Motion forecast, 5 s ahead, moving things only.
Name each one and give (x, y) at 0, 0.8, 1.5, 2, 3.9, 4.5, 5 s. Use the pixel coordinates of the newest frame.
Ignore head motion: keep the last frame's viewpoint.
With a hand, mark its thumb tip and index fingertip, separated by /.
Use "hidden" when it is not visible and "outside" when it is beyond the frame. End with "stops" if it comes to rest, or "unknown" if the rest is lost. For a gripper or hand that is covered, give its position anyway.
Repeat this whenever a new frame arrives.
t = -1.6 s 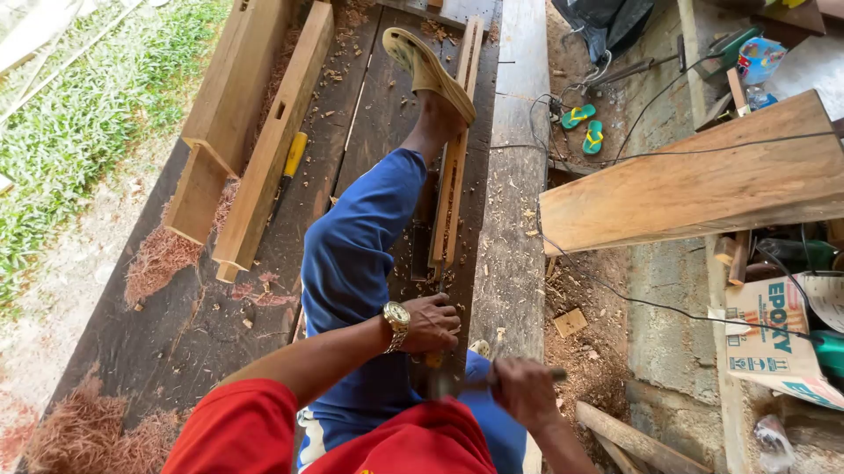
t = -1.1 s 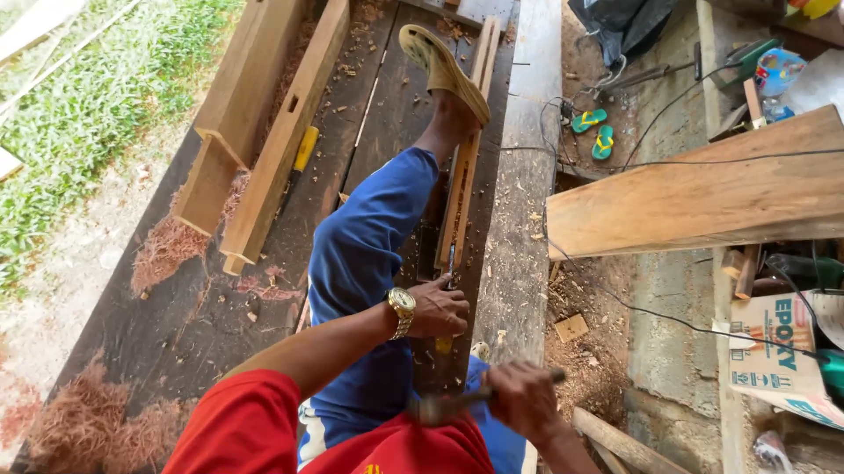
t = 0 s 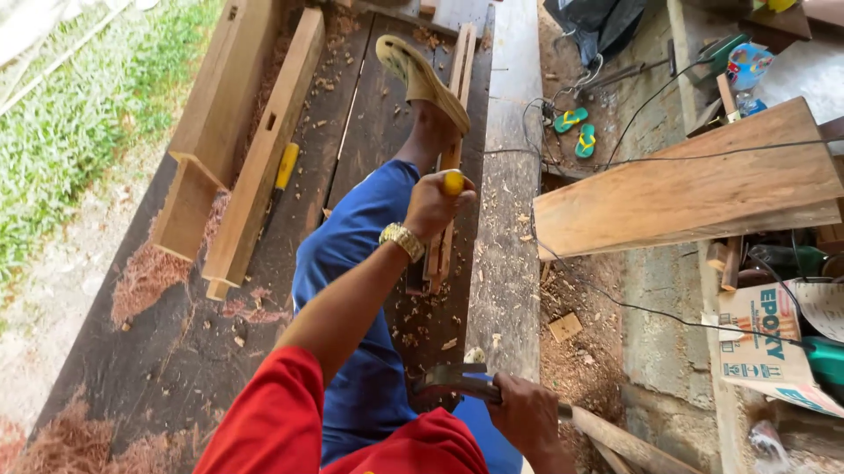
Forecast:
claw hammer: (475, 387) (474, 366) (479, 369) (475, 379) (490, 382) (461, 431) (485, 353)
yellow-handled chisel: (450, 190) (433, 313) (434, 312) (458, 178) (443, 204) (437, 312) (436, 300)
left hand: (480, 200)/(477, 197) (438, 341)/(449, 334) (437, 342)/(444, 330) (471, 179)/(469, 174) (454, 210)/(461, 217) (435, 332)/(451, 328) (445, 321)/(451, 313)
right hand: (484, 389)/(499, 389) (488, 360)/(499, 370) (500, 367)/(506, 374) (483, 384)/(491, 373) (505, 385)/(513, 382) (464, 384)/(479, 396) (482, 361)/(497, 364)

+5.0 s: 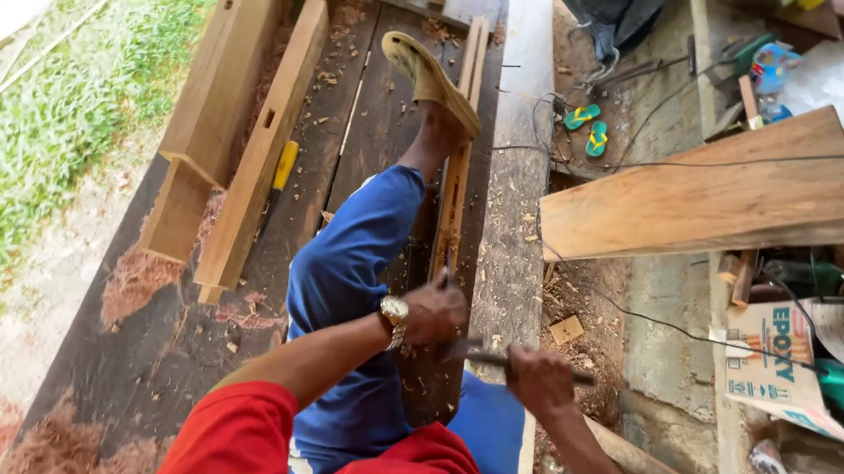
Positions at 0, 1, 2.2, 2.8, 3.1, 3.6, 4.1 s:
claw hammer: (493, 359) (489, 347) (463, 387) (477, 345) (483, 374) (463, 376) (472, 377)
yellow-handled chisel: (444, 303) (449, 290) (445, 280) (449, 272) (462, 228) (440, 275) (448, 269)
left hand: (453, 324)/(459, 317) (448, 315)/(463, 311) (445, 301)/(457, 295) (448, 304)/(458, 297) (472, 238)/(476, 230) (441, 298)/(447, 288) (446, 292)/(458, 287)
right hand: (491, 367)/(506, 372) (498, 355)/(506, 360) (485, 351)/(492, 353) (503, 344)/(509, 351) (497, 379)/(503, 372) (483, 347)/(498, 357) (478, 329)/(494, 336)

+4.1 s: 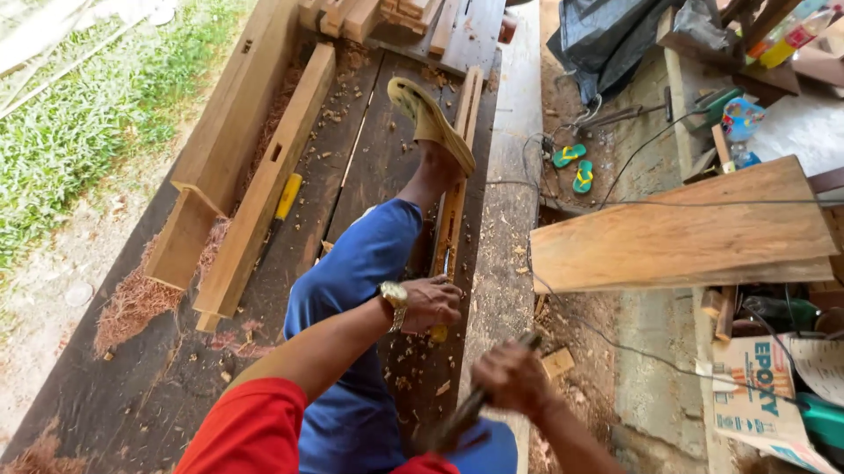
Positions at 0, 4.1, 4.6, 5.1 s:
claw hammer: (466, 413) (529, 384) (533, 403) (536, 421)
wooden-handled chisel: hidden (396, 257) (405, 257) (494, 187)
left hand: (440, 326)/(452, 321) (399, 259)/(384, 236) (418, 254)/(399, 246) (505, 204)/(509, 170)
right hand: (471, 364)/(488, 372) (545, 404)/(549, 399) unknown

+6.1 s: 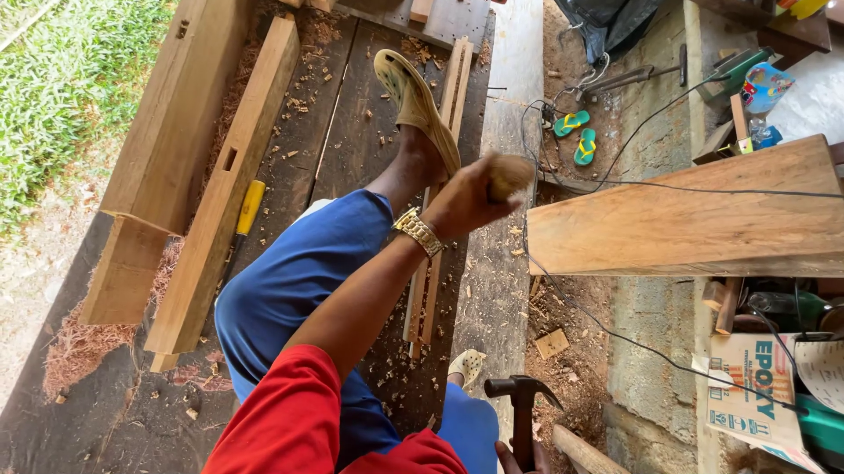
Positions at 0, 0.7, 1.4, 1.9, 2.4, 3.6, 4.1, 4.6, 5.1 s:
claw hammer: (522, 416) (519, 417) (518, 416) (519, 415) hidden (621, 236) (598, 220) (533, 229) (521, 230)
wooden-handled chisel: (498, 182) (490, 199) (491, 203) (489, 198) (493, 190) (499, 194) (496, 191) (475, 200) (467, 203)
left hand: (517, 210)/(515, 174) (507, 222)/(504, 202) (504, 226)/(506, 204) (506, 221)/(502, 202) (504, 215)/(499, 198) (506, 215)/(501, 203) (504, 218)/(495, 210) (496, 218)/(495, 206) (494, 219)/(495, 205)

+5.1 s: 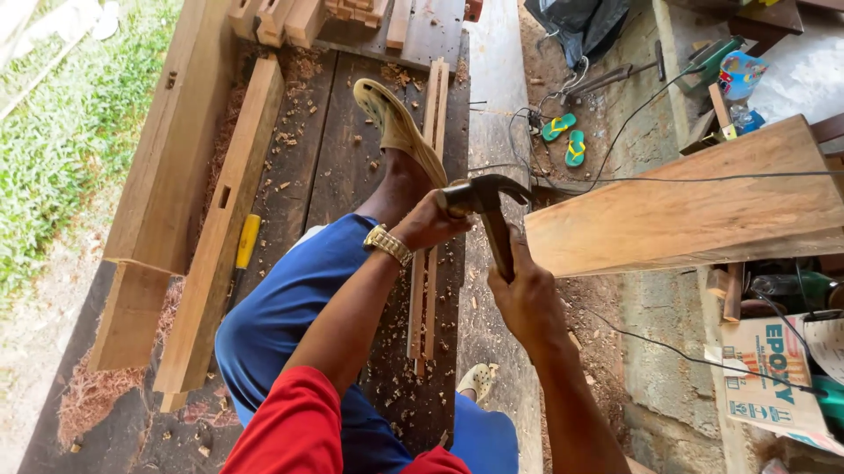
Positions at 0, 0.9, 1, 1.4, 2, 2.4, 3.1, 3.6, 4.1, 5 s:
claw hammer: (496, 232) (546, 213) (509, 218) (530, 263) (558, 294) (568, 293) (571, 286) (518, 244) (514, 234) (600, 240)
wooden-handled chisel: (447, 211) (453, 202) (453, 208) (482, 244) (467, 199) (468, 202) (472, 210) (468, 218) (462, 218) (448, 217)
left hand: (474, 223)/(474, 209) (471, 224)/(471, 208) (473, 227)/(474, 204) (494, 263)/(489, 249) (490, 223)/(480, 214) (490, 224)/(480, 215) (489, 231)/(482, 218) (484, 237)/(480, 226) (481, 238)/(480, 225) (465, 241)/(468, 219)
right hand: (509, 254)/(537, 218) (512, 252)/(549, 204) (503, 260)/(534, 215) (511, 302)/(540, 253) (536, 332)/(569, 288) (540, 334)/(578, 290) (542, 327)/(582, 282) (507, 278)/(536, 238) (512, 271)/(545, 230) (502, 278)/(535, 229)

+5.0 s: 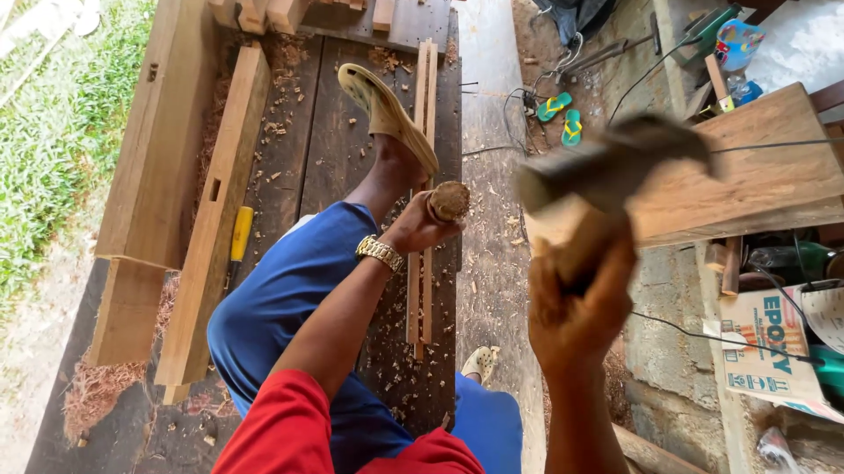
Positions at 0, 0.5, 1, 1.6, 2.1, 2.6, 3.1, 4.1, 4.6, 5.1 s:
claw hammer: (593, 221) (546, 221) (509, 232) (545, 282) (546, 290) (555, 292) (562, 285) (497, 245) (494, 241) (486, 242)
wooden-handled chisel: (444, 205) (444, 212) (445, 212) (466, 222) (461, 212) (463, 208) (466, 213) (449, 219) (449, 216) (440, 218)
left hand: (462, 229)/(465, 207) (459, 234)/(456, 219) (463, 232)/(466, 207) (489, 249)/(491, 236) (483, 235)/(477, 224) (486, 231)/(480, 220) (486, 233)/(481, 221) (477, 237)/(477, 223) (473, 235)/(475, 219) (467, 238)/(470, 222)
right hand: (498, 262)/(529, 212) (506, 261)/(547, 213) (489, 276)/(523, 224) (525, 320)/(559, 280) (527, 327)/(560, 288) (531, 328)/(565, 290) (538, 321)/(574, 284) (501, 279)/(528, 232) (499, 278)/(529, 227) (489, 285)/(518, 234)

